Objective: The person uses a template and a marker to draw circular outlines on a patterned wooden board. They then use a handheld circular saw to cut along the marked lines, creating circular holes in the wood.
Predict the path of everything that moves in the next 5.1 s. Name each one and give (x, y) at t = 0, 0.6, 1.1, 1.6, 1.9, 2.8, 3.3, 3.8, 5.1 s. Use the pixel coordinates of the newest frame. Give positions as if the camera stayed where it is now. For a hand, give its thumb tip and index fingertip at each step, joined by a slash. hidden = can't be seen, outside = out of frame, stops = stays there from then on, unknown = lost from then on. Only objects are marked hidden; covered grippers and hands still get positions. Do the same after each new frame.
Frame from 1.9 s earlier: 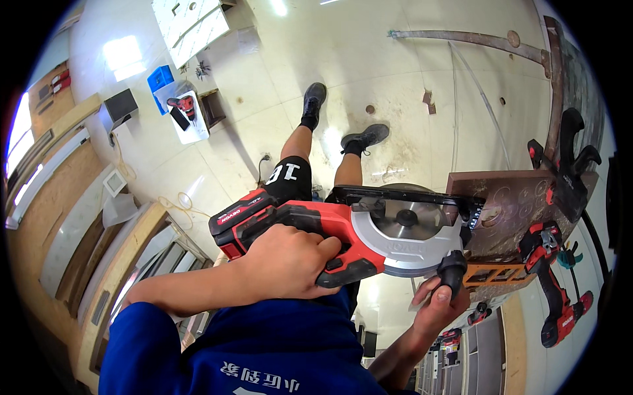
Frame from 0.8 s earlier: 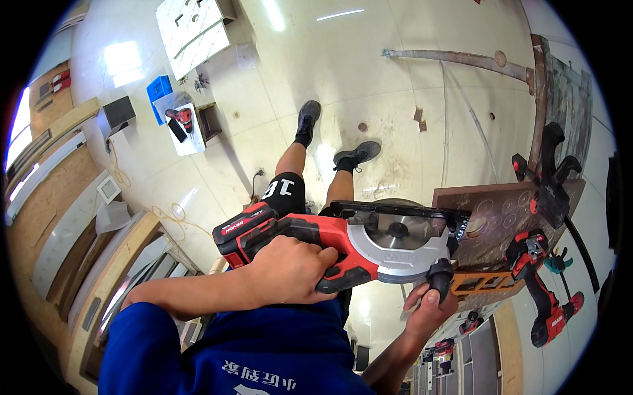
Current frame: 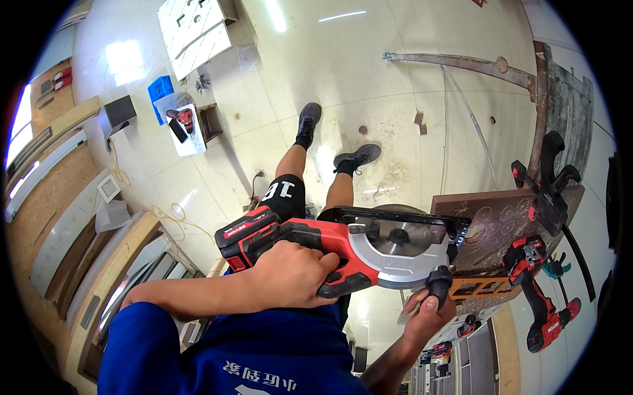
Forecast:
red and silver cordless circular saw: (349, 246) (352, 246) (355, 245) (357, 246) (359, 246) (363, 246) (365, 248) (364, 252) (369, 254)
left hand: (333, 294)/(323, 269) (334, 295)/(325, 269) (338, 292)/(326, 271) (341, 291)/(329, 271) (342, 292)/(332, 270) (347, 295)/(335, 273) (354, 295)/(337, 277) (360, 302)/(341, 284) (370, 306)/(350, 288)
right hand: (437, 301)/(413, 308) (439, 301)/(416, 306) (439, 302)/(423, 301) (442, 301)/(425, 301) (443, 302)/(426, 303) (448, 301)/(432, 301) (456, 297)/(431, 305) (462, 294)/(436, 304) (473, 290)/(446, 298)

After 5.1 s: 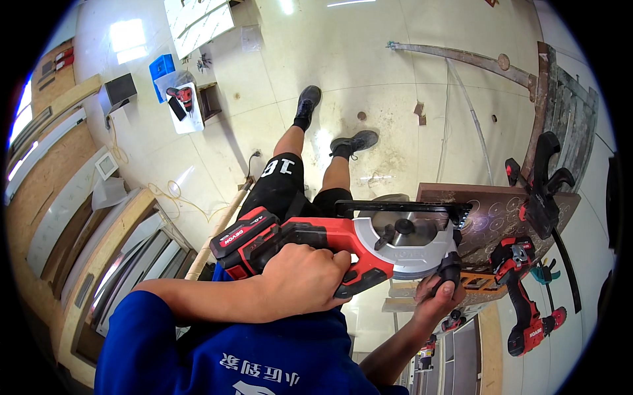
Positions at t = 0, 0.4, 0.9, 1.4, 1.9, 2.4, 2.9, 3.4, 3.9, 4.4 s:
red and silver cordless circular saw: (351, 238) (353, 238) (355, 239) (357, 238) (359, 239) (361, 239) stops
left hand: (348, 290)/(329, 270) (351, 290)/(333, 271) (353, 290)/(335, 271) (357, 290)/(337, 273) (358, 290)/(339, 271) (360, 291)/(341, 272) stops
right hand: (454, 286)/(427, 290) (455, 286)/(430, 291) (458, 285)/(433, 291) (460, 284)/(436, 290) (462, 284)/(438, 290) (464, 285)/(438, 291) (465, 285)/(439, 290) (466, 285)/(441, 287) stops

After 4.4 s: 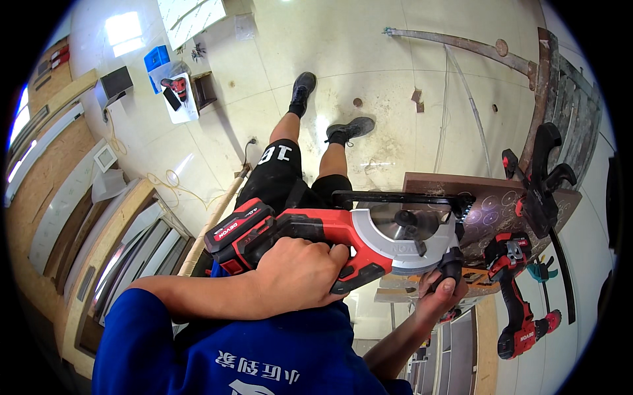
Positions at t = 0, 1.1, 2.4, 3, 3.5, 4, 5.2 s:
red and silver cordless circular saw: (348, 230) (351, 231) (358, 231) (364, 233) (360, 223) (323, 222) (326, 238)
left hand: (346, 283)/(325, 265) (352, 284)/(329, 267) (357, 284)/(338, 267) (354, 284)/(344, 260) (326, 270)/(311, 245) (262, 242)/(259, 226) (303, 272)/(300, 257)
right hand: (454, 284)/(433, 283) (457, 283)/(439, 281) (461, 283)/(443, 278) (463, 280)/(440, 282) (405, 261)/(404, 265) (343, 265)/(352, 261) (373, 274)/(383, 274)

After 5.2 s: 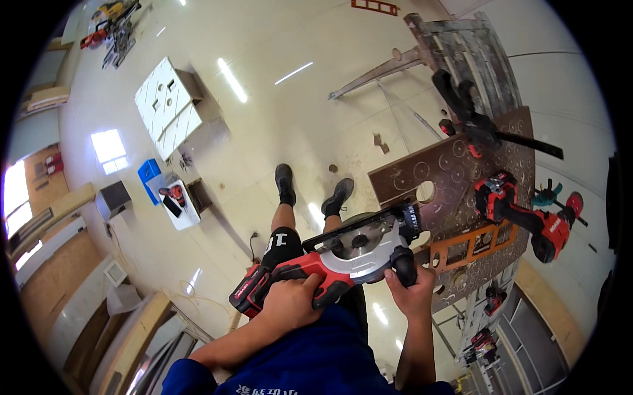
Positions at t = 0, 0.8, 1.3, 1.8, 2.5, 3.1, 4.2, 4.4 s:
red and silver cordless circular saw: (331, 259) (327, 263) (327, 265) (325, 271) (325, 272) (327, 268) (356, 248) (350, 244)
left hand: (324, 299)/(317, 286) (329, 300)/(315, 286) (325, 301)/(312, 287) (327, 314)/(316, 299) (323, 314)/(315, 300) (324, 306)/(308, 298) (314, 297)/(305, 287) (310, 293)/(305, 282)
right hand: (385, 271)/(394, 270) (390, 273)/(406, 288) (392, 276)/(406, 292) (405, 269)/(409, 290) (402, 263)/(408, 287) (388, 265)/(396, 283) (373, 260)/(381, 266) (368, 259)/(375, 268)

